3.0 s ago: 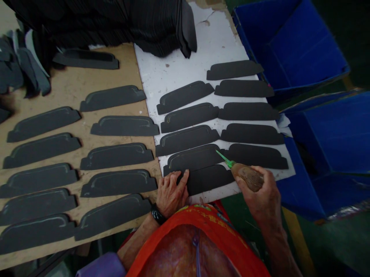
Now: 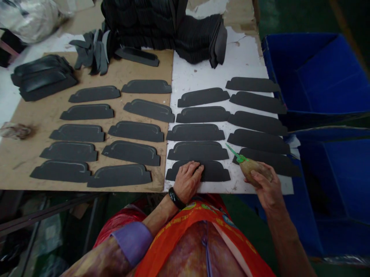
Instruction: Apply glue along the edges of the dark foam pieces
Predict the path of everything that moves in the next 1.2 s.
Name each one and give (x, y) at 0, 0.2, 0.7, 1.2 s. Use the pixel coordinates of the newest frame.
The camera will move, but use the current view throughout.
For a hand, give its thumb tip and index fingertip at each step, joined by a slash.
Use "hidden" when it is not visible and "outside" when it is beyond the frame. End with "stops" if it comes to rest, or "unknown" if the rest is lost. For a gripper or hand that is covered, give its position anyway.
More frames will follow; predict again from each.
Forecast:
left hand: (199, 177)/(203, 167) (209, 169)/(213, 159) (212, 168)/(214, 158) (212, 169)/(214, 157)
right hand: (251, 172)/(257, 165) (248, 169)/(257, 160) (245, 165)/(253, 156) (244, 166)/(252, 157)

